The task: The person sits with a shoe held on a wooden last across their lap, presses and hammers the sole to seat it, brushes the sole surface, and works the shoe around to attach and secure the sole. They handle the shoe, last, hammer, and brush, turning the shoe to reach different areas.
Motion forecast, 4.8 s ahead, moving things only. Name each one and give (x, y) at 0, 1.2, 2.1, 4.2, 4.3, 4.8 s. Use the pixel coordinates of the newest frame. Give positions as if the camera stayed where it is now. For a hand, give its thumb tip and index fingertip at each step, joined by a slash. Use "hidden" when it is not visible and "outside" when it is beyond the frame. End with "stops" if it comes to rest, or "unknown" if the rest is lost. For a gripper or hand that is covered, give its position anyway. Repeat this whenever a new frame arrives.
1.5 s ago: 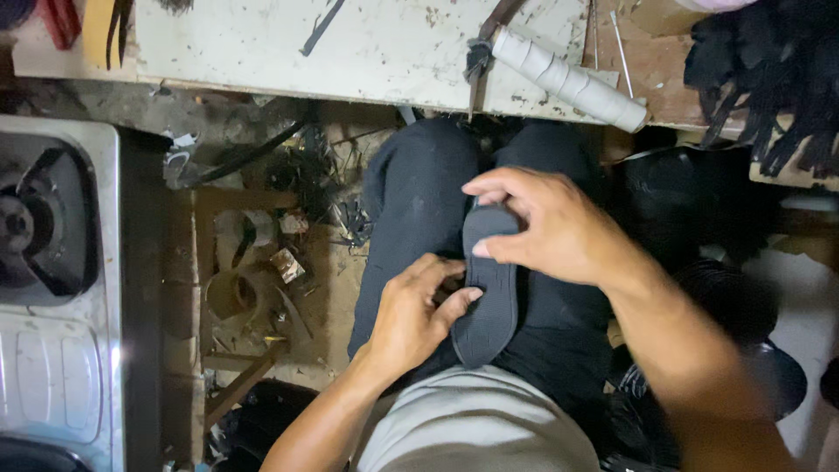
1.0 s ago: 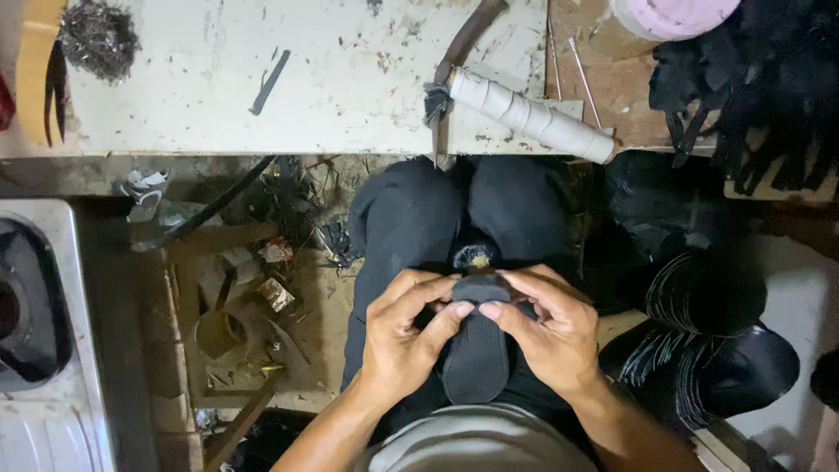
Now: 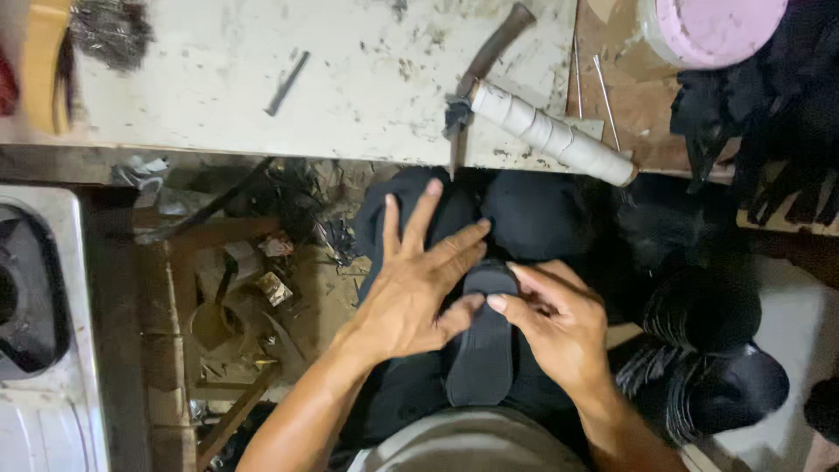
black shoe on a wooden last: (482, 334) (452, 411) (400, 401) hidden (377, 398) (423, 439)
left hand: (482, 305)/(480, 247) (448, 414)/(430, 384) (395, 426)/(385, 403) (390, 366)/(395, 326) (402, 389)/(410, 337) (402, 468)/(408, 398)
right hand: (497, 300)/(506, 266) (457, 402)/(472, 380) (418, 413)/(421, 406) (350, 355)/(340, 326) (386, 376)/(377, 346) (451, 448)/(451, 425)

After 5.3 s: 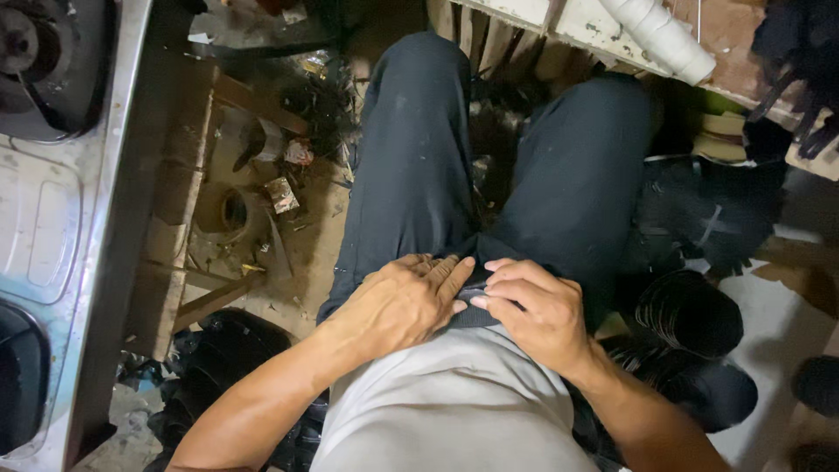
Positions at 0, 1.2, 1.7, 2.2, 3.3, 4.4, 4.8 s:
black shoe on a wooden last: (469, 304) (491, 307) (484, 316) (488, 319) (482, 319) (507, 243) (490, 230)
left hand: (461, 310)/(462, 260) (484, 328)/(497, 269) (471, 328)/(480, 284) (468, 331)/(480, 289) (468, 341)/(492, 296) (518, 208)/(507, 83) (471, 228)/(480, 149)
right hand: (477, 300)/(490, 293) (498, 322)/(519, 314) (488, 323)/(510, 311) (500, 335)/(516, 312) (487, 337)/(501, 319) (515, 295)/(511, 252) (529, 237)/(531, 202)

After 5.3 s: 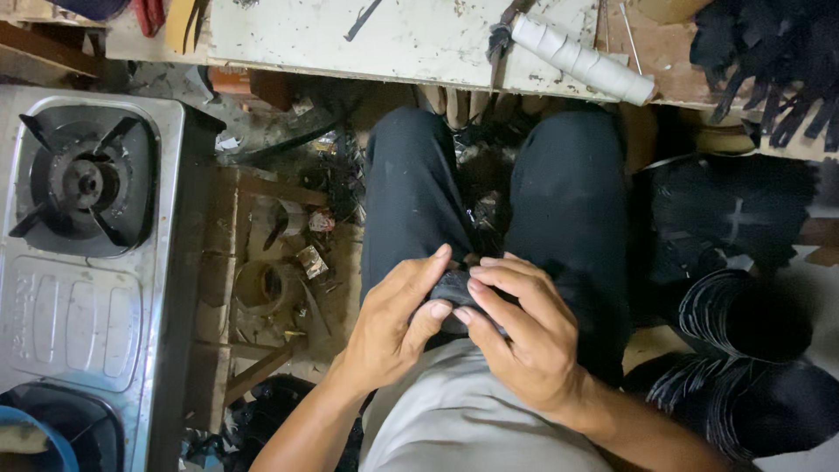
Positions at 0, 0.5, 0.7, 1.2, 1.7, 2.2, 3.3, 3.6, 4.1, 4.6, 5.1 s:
black shoe on a wooden last: (455, 295) (479, 317) (484, 326) (445, 318) (442, 323) (448, 288) (489, 291) (488, 289) (497, 282) (517, 246) (542, 326)
hammer with white wrapped handle: (561, 52) (561, 52) (561, 52) (561, 52) hidden hidden (602, 293) (607, 280) (603, 256) (638, 259) (692, 346)
left hand: (448, 306)/(448, 252) (474, 329)/(482, 288) (475, 342)/(485, 305) (428, 311)/(434, 292) (418, 321)/(424, 300) (402, 245)/(405, 206) (507, 197)/(505, 202) (514, 204)/(505, 209) (543, 256)/(511, 216) (547, 266)/(535, 199) (556, 360)/(560, 288)
right hand: (463, 308)/(475, 284) (484, 325)/(511, 323) (486, 340)/(504, 328) (456, 335)/(468, 301) (453, 334)/(461, 306) (465, 258)/(465, 234) (564, 274)/(552, 261) (562, 266)/(547, 261) (565, 235)/(553, 237) (594, 242)/(575, 218) (621, 339)/(599, 308)

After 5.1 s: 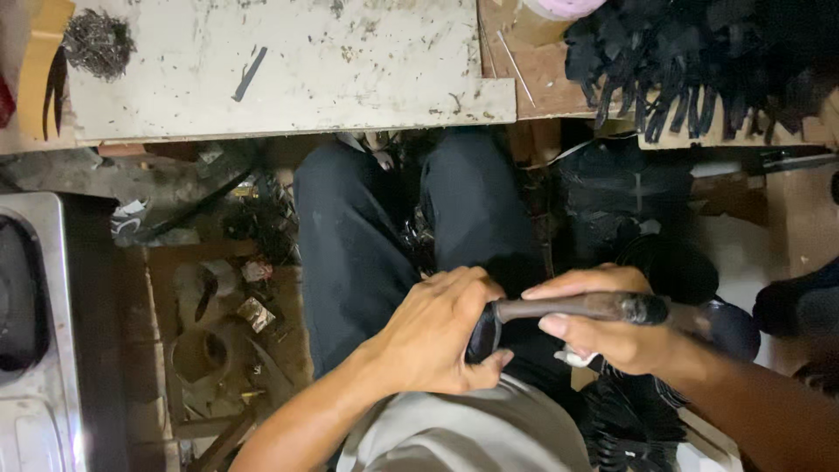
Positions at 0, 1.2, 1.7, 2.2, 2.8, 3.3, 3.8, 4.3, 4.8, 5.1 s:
black shoe on a wooden last: (482, 334) (426, 246) (435, 260) (442, 268) (447, 267) (453, 295) (455, 298) (453, 294) (453, 299) (455, 301)
hammer with white wrapped handle: (610, 319) (542, 389) (541, 331) (525, 280) (509, 255) (549, 270) (533, 257) (537, 232) (545, 241) (554, 260)
left hand: (500, 362)/(490, 296) (419, 257)/(464, 270) (431, 277)/(459, 273) (437, 294)/(453, 268) (440, 296)/(456, 267) (425, 263)/(431, 223) (430, 229)/(437, 223) (446, 233)/(449, 227) (438, 228)/(444, 221) (438, 230)/(446, 223)
right hand: (553, 327)/(530, 302) (498, 364)/(497, 332) (504, 331)/(504, 309) (499, 282)/(498, 273) (493, 252)/(494, 247) (520, 269)/(504, 257) (501, 264)/(488, 255) (511, 246)/(492, 241) (510, 248)/(496, 247) (513, 271)/(499, 265)

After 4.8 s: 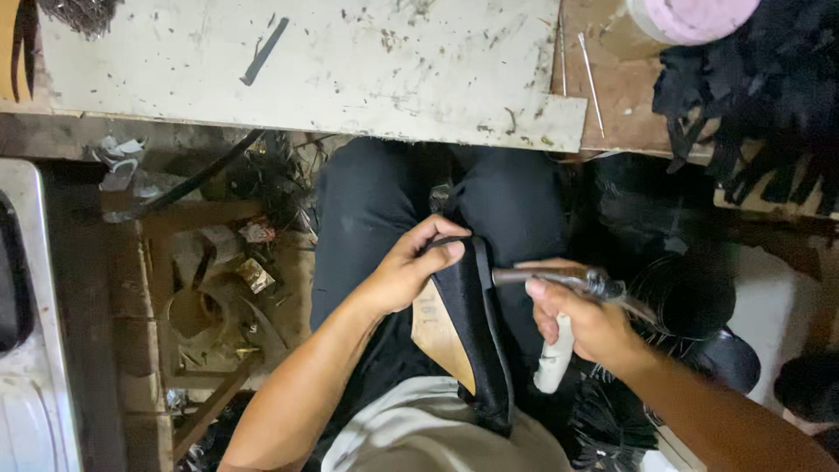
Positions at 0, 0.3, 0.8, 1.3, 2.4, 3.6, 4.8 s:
black shoe on a wooden last: (463, 330) (465, 332) (461, 335) (454, 324) (453, 358) (444, 285) (461, 293)
hammer with white wrapped handle: (577, 299) (583, 321) (577, 335) (586, 318) (596, 381) (577, 388) (559, 314)
left hand: (458, 250)/(466, 241) (458, 252)/(467, 243) (455, 260)/(463, 246) (461, 242)/(466, 230) (474, 387)/(467, 326) (432, 308)/(461, 295) (460, 330)/(465, 302)
right hand: (534, 287)/(518, 278) (532, 312)/(517, 298) (518, 329)/(504, 313) (541, 305)/(523, 287) (535, 375)/(525, 340) (527, 377)/(520, 326) (520, 291)/(524, 319)

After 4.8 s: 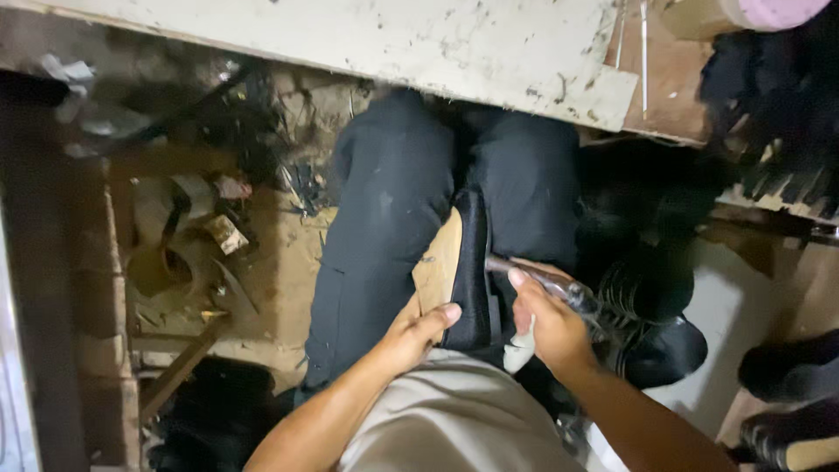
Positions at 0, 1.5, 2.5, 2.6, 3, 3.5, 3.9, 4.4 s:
black shoe on a wooden last: (456, 273) (466, 183) (477, 184) (477, 186) (504, 193) (497, 191) stops
hammer with white wrapped handle: (553, 299) (515, 239) (554, 262) (680, 412) (528, 253) (558, 254) (625, 278) (741, 445)
left hand: (454, 309)/(457, 281) (405, 149)/(406, 145) (427, 180)/(409, 146) (428, 178)/(408, 144) (465, 222)/(476, 127) (465, 234)/(497, 122) (459, 234)/(491, 128) (459, 233)/(491, 136)
right hand: (518, 275)/(518, 302) (501, 282)/(516, 254) (536, 313)/(542, 291) (573, 364)/(565, 335) (522, 276)/(538, 252) (546, 294)/(554, 269) (593, 310)/(601, 287) (626, 360)/(630, 344)

